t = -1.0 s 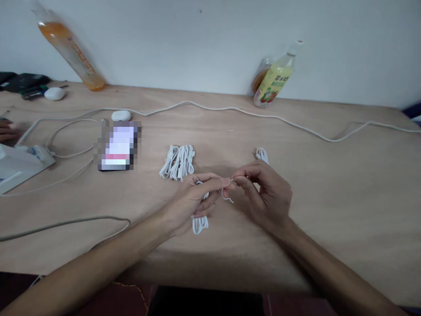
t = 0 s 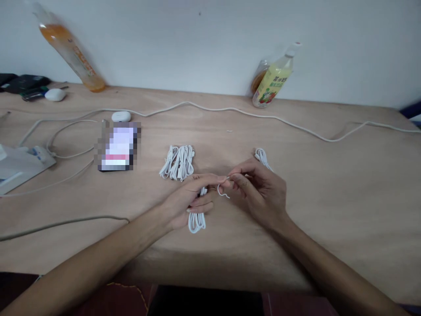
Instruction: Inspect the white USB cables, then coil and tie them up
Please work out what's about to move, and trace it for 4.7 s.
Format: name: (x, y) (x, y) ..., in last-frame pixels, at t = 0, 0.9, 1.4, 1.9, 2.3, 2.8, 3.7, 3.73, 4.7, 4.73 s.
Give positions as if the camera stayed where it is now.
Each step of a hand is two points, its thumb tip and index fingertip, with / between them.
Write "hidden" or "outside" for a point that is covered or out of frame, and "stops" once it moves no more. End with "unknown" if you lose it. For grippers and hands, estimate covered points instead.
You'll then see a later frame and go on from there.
white USB cable: (198, 211) (196, 200) (195, 198) (191, 191) (196, 188) (197, 184) (194, 201) stops
white twist tie: (220, 185) (220, 181) (220, 182) (215, 173) (220, 172) stops
left hand: (228, 180)/(228, 187) (232, 174)/(227, 183) (230, 174)/(224, 182) (219, 167)/(219, 173) (227, 175)/(224, 186) (228, 176)/(218, 186) (236, 180)/(219, 185) (236, 179)/(219, 186) (234, 176)/(220, 185) (234, 176)/(220, 185)
right hand: (230, 174)/(229, 180) (232, 170)/(230, 169) (229, 170)/(226, 177) (225, 181)/(223, 185) (229, 175)/(229, 181) (229, 174)/(227, 182) (229, 176)/(226, 181) stops

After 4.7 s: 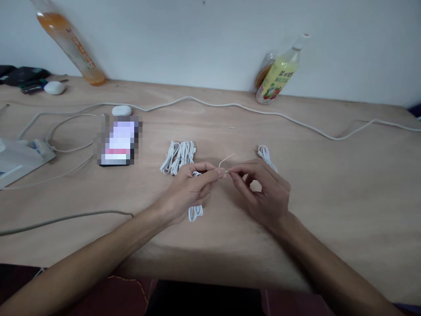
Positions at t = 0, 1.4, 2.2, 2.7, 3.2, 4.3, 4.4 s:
white twist tie: (220, 167) (221, 170) (221, 170) (227, 180) (224, 175) (228, 170) (228, 170)
left hand: (236, 172)/(222, 182) (240, 180)/(220, 183) (238, 179)/(220, 183) (237, 174)/(226, 184) (231, 171)/(223, 182) (231, 166)/(224, 173) (230, 165)/(225, 173)
right hand: (232, 172)/(227, 175) (227, 177)/(228, 179) (239, 165)/(240, 164) (235, 168)/(233, 173) (232, 168)/(231, 173) (230, 166)/(225, 173) (229, 167)/(225, 172)

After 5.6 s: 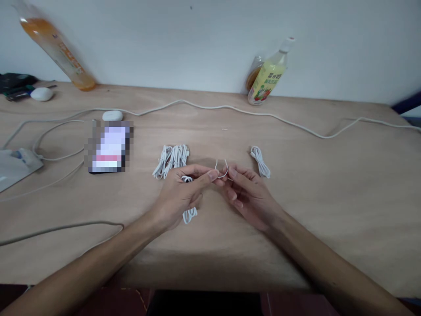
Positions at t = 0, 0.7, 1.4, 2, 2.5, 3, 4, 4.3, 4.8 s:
left hand: (224, 172)/(220, 178) (229, 175)/(222, 183) (225, 173)/(216, 182) (224, 172)/(214, 185) (225, 170)/(213, 185) (227, 173)/(214, 186) (218, 171)/(213, 181) (216, 163)/(211, 181) (220, 166)/(210, 180)
right hand: (226, 167)/(220, 177) (227, 172)/(225, 180) (221, 172)/(219, 183) (219, 171)/(216, 183) (220, 170)/(218, 180) (222, 170)/(220, 179) (217, 171)/(221, 180) (216, 174)/(221, 181) (215, 177)/(221, 183)

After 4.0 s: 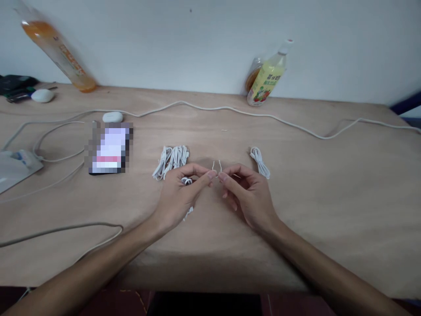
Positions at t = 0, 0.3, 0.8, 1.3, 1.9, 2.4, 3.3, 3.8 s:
white USB cable: (188, 196) (188, 199) (189, 203) stops
left hand: (217, 172)/(213, 182) (216, 164)/(211, 182) (220, 167)/(210, 181) (219, 166)/(210, 179) (221, 167)/(211, 181) (220, 167)/(213, 181) (221, 170)/(214, 187) (224, 169)/(219, 176)

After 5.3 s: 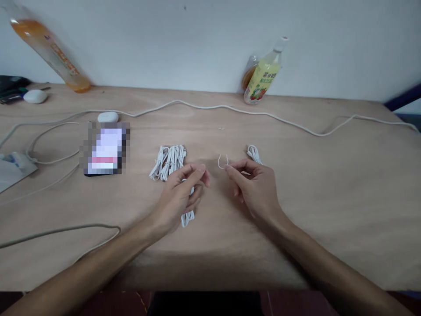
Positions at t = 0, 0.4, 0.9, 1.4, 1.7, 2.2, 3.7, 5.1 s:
white USB cable: (188, 204) (190, 206) (194, 191) (207, 178) (217, 168) (212, 173) (207, 168) (212, 172)
left hand: (211, 166)/(210, 182) (210, 169)/(210, 185) (194, 156)/(202, 169) (203, 158)/(207, 150) (212, 165)/(214, 171) (216, 166)/(222, 169) (203, 160)/(212, 159) (213, 164)/(217, 166)
right hand: (221, 165)/(226, 174) (222, 167)/(227, 176) (205, 181)/(206, 196) (204, 183)/(205, 188) (214, 173)/(210, 172) (220, 168)/(216, 185) (218, 169)/(217, 155) (222, 165)/(217, 178)

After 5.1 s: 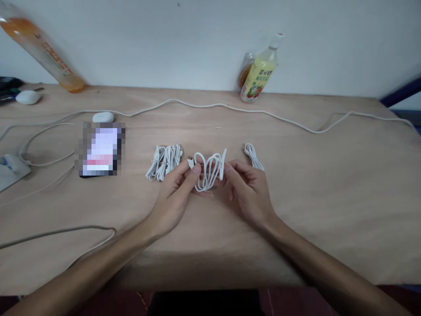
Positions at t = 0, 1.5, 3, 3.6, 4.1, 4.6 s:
left hand: (209, 164)/(213, 166) (209, 164)/(204, 166) (204, 159)/(208, 149) (205, 160)/(203, 156) (209, 163)/(199, 159) (196, 157)/(195, 156)
right hand: (218, 164)/(214, 177) (220, 161)/(218, 169) (216, 163)/(216, 153) (219, 161)/(215, 170) (231, 156)/(219, 164) (241, 150)/(221, 134)

